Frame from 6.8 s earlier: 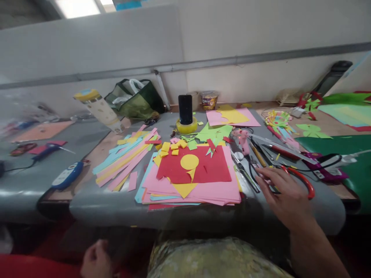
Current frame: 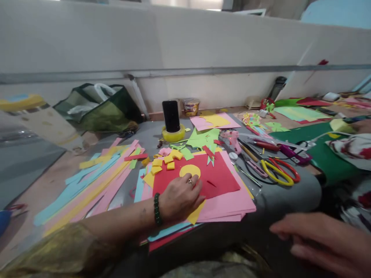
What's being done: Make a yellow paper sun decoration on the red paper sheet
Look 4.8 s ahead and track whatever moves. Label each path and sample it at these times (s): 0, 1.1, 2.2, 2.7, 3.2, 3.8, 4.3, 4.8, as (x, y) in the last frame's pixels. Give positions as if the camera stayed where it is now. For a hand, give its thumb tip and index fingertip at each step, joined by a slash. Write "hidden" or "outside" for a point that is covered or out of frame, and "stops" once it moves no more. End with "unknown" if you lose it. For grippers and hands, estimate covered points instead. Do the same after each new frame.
yellow paper circle: (190, 172) (194, 175) (145, 144) (192, 184) (191, 182) stops
left hand: (204, 194)/(200, 183) (193, 185)/(191, 184) (148, 149)/(145, 160) (183, 179)/(174, 183) (191, 199)/(189, 195) stops
right hand: (286, 242)/(263, 228) (196, 178)/(192, 168) (210, 158)/(218, 166) (190, 175)/(186, 170) (193, 176)/(190, 177) (196, 182)/(193, 186) (197, 183)/(200, 183) (196, 183)/(200, 183)

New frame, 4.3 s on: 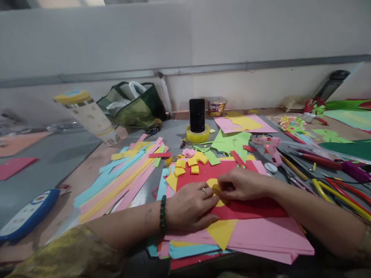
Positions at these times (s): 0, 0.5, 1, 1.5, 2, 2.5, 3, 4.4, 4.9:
pink hot glue gun: (268, 145) (268, 145) (268, 145) (268, 145) (268, 145) (268, 145) (265, 144) (270, 145) (307, 127)
left hand: (219, 218)/(214, 206) (218, 216)/(215, 207) (215, 211)/(219, 205) (218, 215)/(217, 206) stops
right hand: (223, 194)/(228, 196) (222, 194)/(227, 196) (220, 195)/(224, 193) (222, 193)/(226, 195) (222, 193)/(228, 196) (220, 192)/(227, 194) (258, 154)/(275, 166) (264, 153)/(277, 163) (277, 138)/(278, 134)

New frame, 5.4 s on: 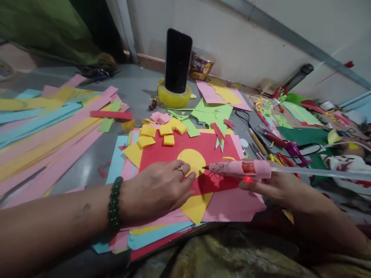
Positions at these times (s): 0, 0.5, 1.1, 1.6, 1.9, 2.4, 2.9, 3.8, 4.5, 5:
pink hot glue gun: (242, 169) (236, 161) (235, 159) (239, 157) (233, 157) (231, 159) (227, 166) (252, 122) stops
folded yellow paper loop: (180, 127) (180, 127) (180, 127) (180, 127) (180, 127) (180, 127) (180, 127) (180, 127) (180, 127) (207, 122)
left hand: (194, 189)/(191, 181) (193, 189)/(191, 182) (194, 189)/(190, 179) (194, 191)/(187, 182) (194, 192)/(187, 183) (193, 191)/(184, 185) (193, 190)/(182, 187) (184, 181)/(184, 183) (180, 181)/(184, 183) (183, 179)/(185, 182)
right hand: (235, 184)/(221, 173) (230, 178)/(222, 175) (229, 177)/(220, 173) (228, 172)/(214, 161) (226, 170)/(220, 169) (220, 171)/(217, 174) (223, 182)/(219, 181) (241, 120)/(247, 133) (202, 133)/(204, 137) (203, 133)/(203, 123)

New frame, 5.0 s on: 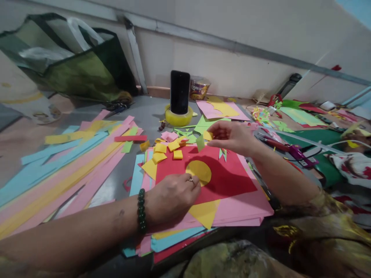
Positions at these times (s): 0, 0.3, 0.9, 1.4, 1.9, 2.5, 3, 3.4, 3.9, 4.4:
folded yellow paper loop: (208, 137) (214, 157) (220, 133) (292, 102) (242, 143) (211, 169) (210, 172) (210, 174) stops
small green paper rectangle: (200, 143) (204, 152) (204, 152) (204, 152) hidden hidden hidden hidden hidden hidden
left hand: (192, 188)/(194, 191) (194, 186)/(195, 189) (197, 151)/(202, 141) (206, 121)/(202, 122) (199, 123)/(197, 117) (194, 181)/(198, 187) (194, 183)/(198, 187) (192, 185)/(197, 188) stops
right hand: (205, 146)/(204, 138) (215, 164)/(209, 157) (218, 144)/(215, 132) (288, 113)/(281, 101) unknown

